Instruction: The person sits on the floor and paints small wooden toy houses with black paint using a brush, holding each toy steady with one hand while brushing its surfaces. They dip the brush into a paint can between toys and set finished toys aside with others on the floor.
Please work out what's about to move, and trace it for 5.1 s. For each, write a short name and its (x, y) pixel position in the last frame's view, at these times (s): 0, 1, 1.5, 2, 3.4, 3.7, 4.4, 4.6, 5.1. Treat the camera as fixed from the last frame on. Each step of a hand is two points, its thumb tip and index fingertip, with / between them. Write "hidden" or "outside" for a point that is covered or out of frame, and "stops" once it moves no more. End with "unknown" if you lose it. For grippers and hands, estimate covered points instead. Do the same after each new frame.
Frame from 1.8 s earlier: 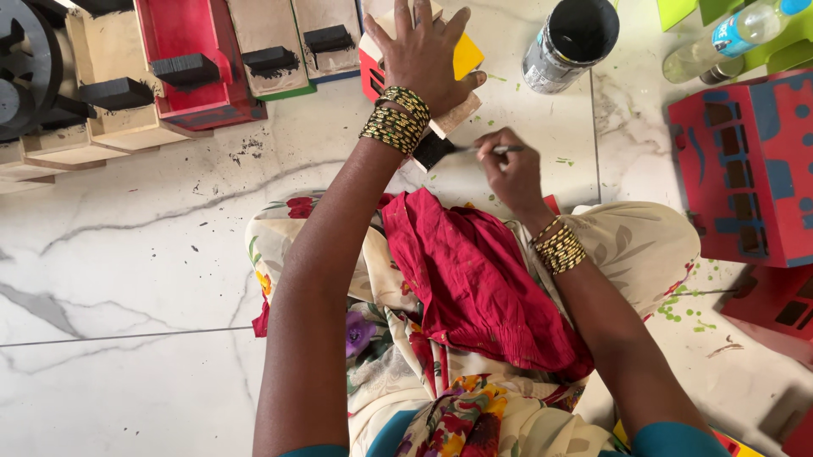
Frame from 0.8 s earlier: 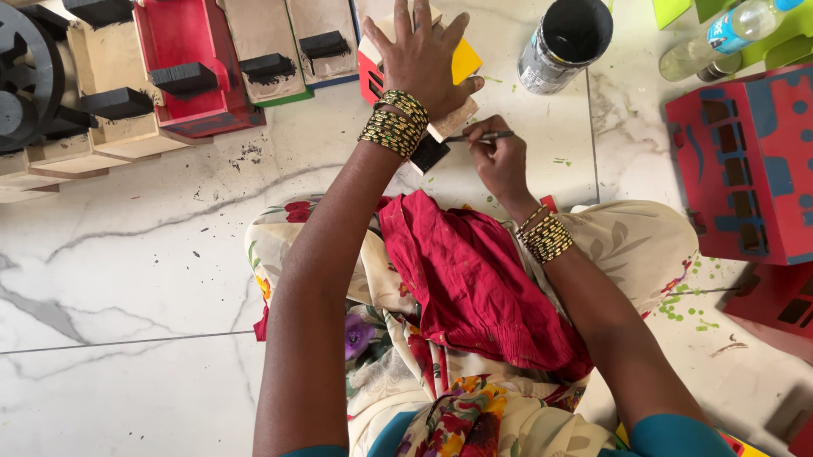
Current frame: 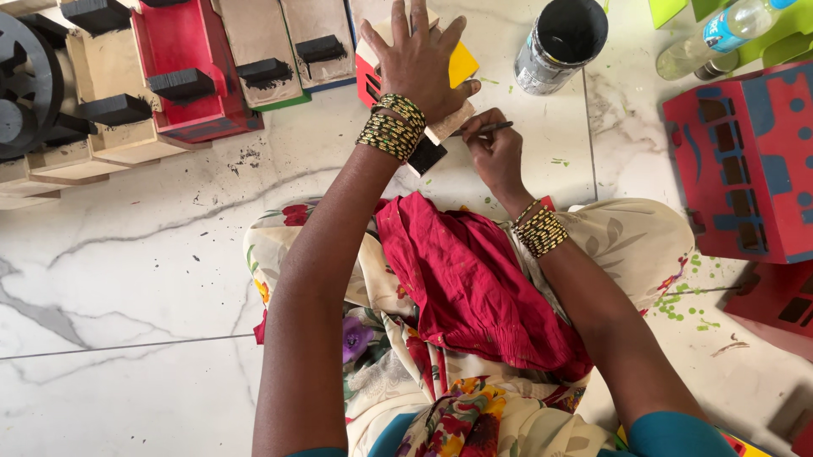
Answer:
red and yellow wooden toy: (423, 93) (424, 90) (423, 89) (423, 88) (403, 88) (399, 90) stops
thin paintbrush: (481, 129) (450, 153) (441, 158) (459, 161) (520, 136) (503, 149) (492, 170) (495, 173) (504, 148)
left hand: (475, 88)/(456, 20) (479, 84)/(458, 15) (475, 81)/(453, 13) (476, 79)/(453, 12) (446, 34)/outside (430, 32)/outside (426, 34)/outside (426, 34)/outside (427, 37)/(387, 1)
right hand: (470, 135)/(471, 132) (439, 155)/(446, 153) (436, 159)/(441, 158) (457, 163)/(465, 162) (519, 133)/(533, 132) (500, 143)/(511, 144) (487, 164)/(497, 164) (492, 173)/(503, 172) (501, 146)/(512, 146)

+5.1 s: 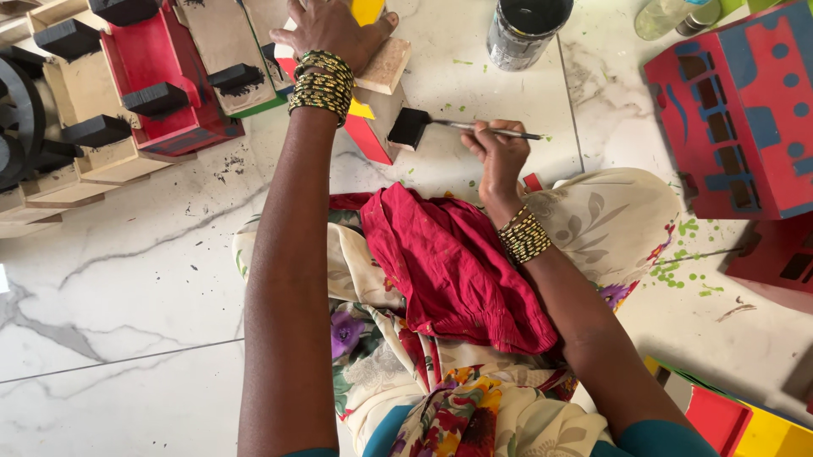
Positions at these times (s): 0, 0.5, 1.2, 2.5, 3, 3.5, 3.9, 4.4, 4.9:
red and yellow wooden toy: (368, 84) (370, 84) (372, 83) (344, 96) (348, 95) stops
thin paintbrush: (483, 128) (484, 128) (470, 155) (467, 139) (443, 143) (443, 147) (448, 150) (440, 144) (433, 143)
left hand: (391, 24)/outside (395, 24)/outside (395, 25)/outside (379, 98)/(341, 11) (379, 106)/(345, 6) stops
right hand: (480, 127)/(491, 125) (482, 125)/(494, 125) (469, 151)/(479, 150) (465, 136)/(477, 134) (441, 142)/(453, 139) (442, 145)/(451, 141) (445, 147)/(455, 145) (436, 141)/(444, 140) (427, 141)/(436, 139)

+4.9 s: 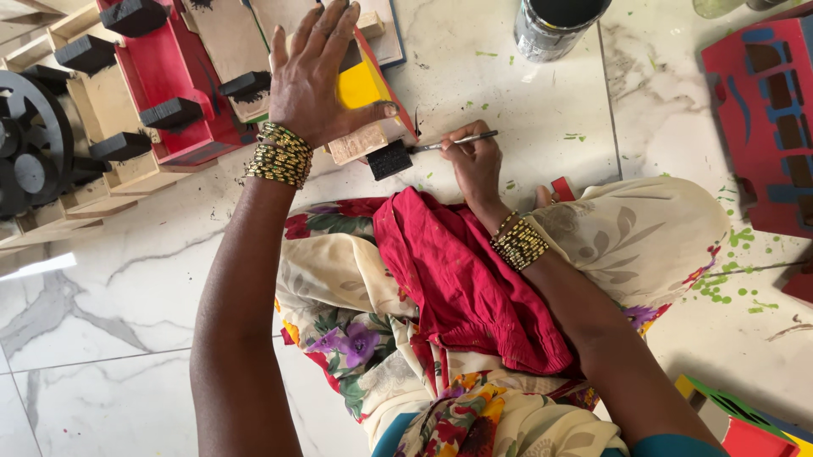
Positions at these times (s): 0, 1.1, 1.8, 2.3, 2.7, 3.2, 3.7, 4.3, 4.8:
red and yellow wooden toy: (360, 105) (362, 106) (363, 106) (365, 105) (366, 106) (366, 107) (366, 102) (362, 96) (368, 91)
left hand: (396, 115)/(352, 6) (394, 117)/(350, 9) (392, 121)/(349, 11) (391, 121)/(348, 13) (390, 122)/(349, 15) (390, 123)/(349, 16) (387, 115)/(347, 5) (388, 97)/outside (426, 52)/outside
right hand: (446, 140)/(455, 138) (446, 140)/(454, 137) (455, 157)/(463, 155) (440, 142)/(449, 140) (439, 142)/(447, 139) (439, 142)/(448, 139) (445, 150)/(454, 146) (458, 144)/(468, 140) (455, 144)/(461, 146)

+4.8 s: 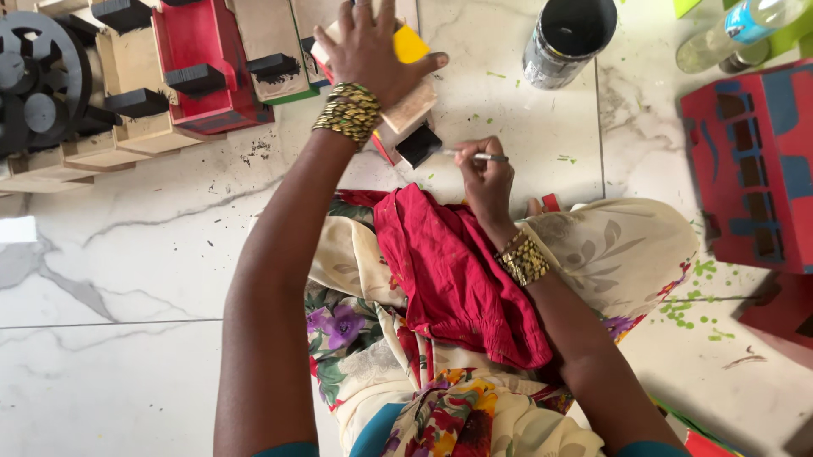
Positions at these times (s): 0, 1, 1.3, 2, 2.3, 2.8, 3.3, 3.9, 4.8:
red and yellow wooden toy: (387, 89) (402, 95) (418, 89) (432, 82) (434, 80) (430, 90) (414, 62) (413, 75) (405, 79)
thin paintbrush: (467, 155) (520, 130) (560, 116) (599, 26) (589, 29) (669, 44) (610, 104) (523, 114) (521, 110)
left hand: (446, 61)/outside (443, 46)/(395, 9) (454, 36)/outside (427, 27)/(428, 9) (426, 30)/(437, 27) (453, 134)/(444, 29) (436, 32)/outside (429, 60)/outside (417, 72)/outside
right hand: (459, 149)/(464, 152) (515, 131)/(527, 129) (558, 113)/(573, 114) (587, 21)/(595, 22) (578, 22)/(581, 29) (674, 29)/(677, 27) (610, 95)/(613, 94) (522, 104)/(522, 108) (520, 100)/(523, 101)

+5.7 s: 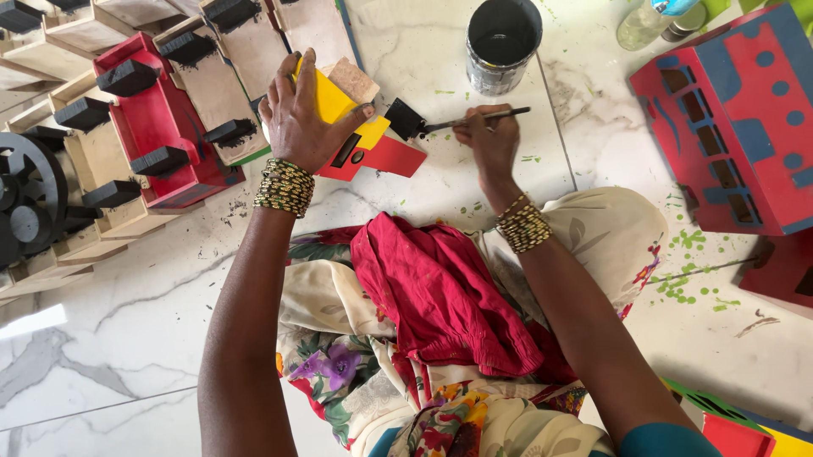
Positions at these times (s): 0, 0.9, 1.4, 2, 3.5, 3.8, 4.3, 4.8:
thin paintbrush: (475, 119) (468, 122) (460, 131) (458, 129) (454, 129) (454, 129) (466, 114) (460, 120)
right hand: (473, 108)/(476, 108) (461, 116)/(467, 116) (449, 125)/(458, 127) (448, 123)/(455, 123) (440, 126)/(448, 128) (439, 126)/(446, 126) (455, 110)/(464, 113) (456, 113)/(462, 115)

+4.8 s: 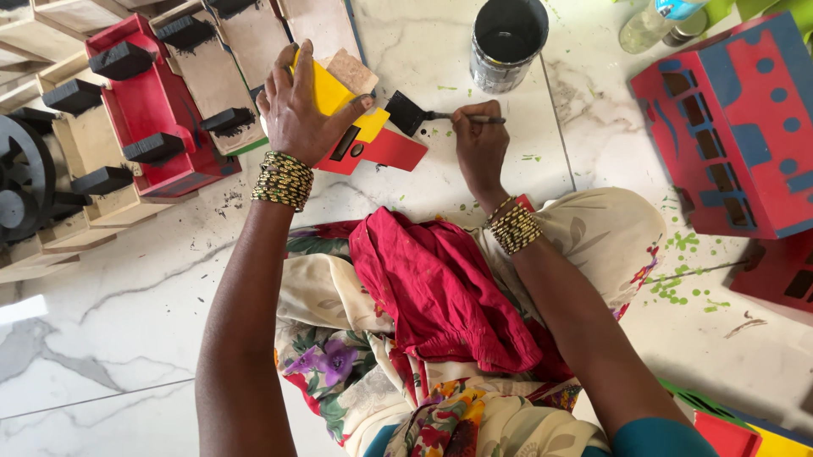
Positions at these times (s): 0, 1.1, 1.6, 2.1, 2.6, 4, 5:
red and yellow wooden toy: (352, 110) (343, 138) (351, 153) (353, 153) (350, 151) (334, 160) (342, 148)
thin paintbrush: (464, 117) (482, 117) (474, 119) (482, 110) (502, 103) (481, 126) (364, 222)
left hand: (370, 106)/(304, 45) (329, 156)/(294, 73) (332, 203)/(271, 144) (338, 193)/(270, 138) (390, 176)/(337, 108) (372, 193)/(296, 153) (380, 182)/(309, 145)
right hand: (459, 110)/(466, 112) (473, 113)/(480, 110) (469, 115)/(477, 112) (480, 106)/(489, 100) (499, 105)/(508, 99) (480, 123)/(489, 118) (361, 224)/(363, 223)

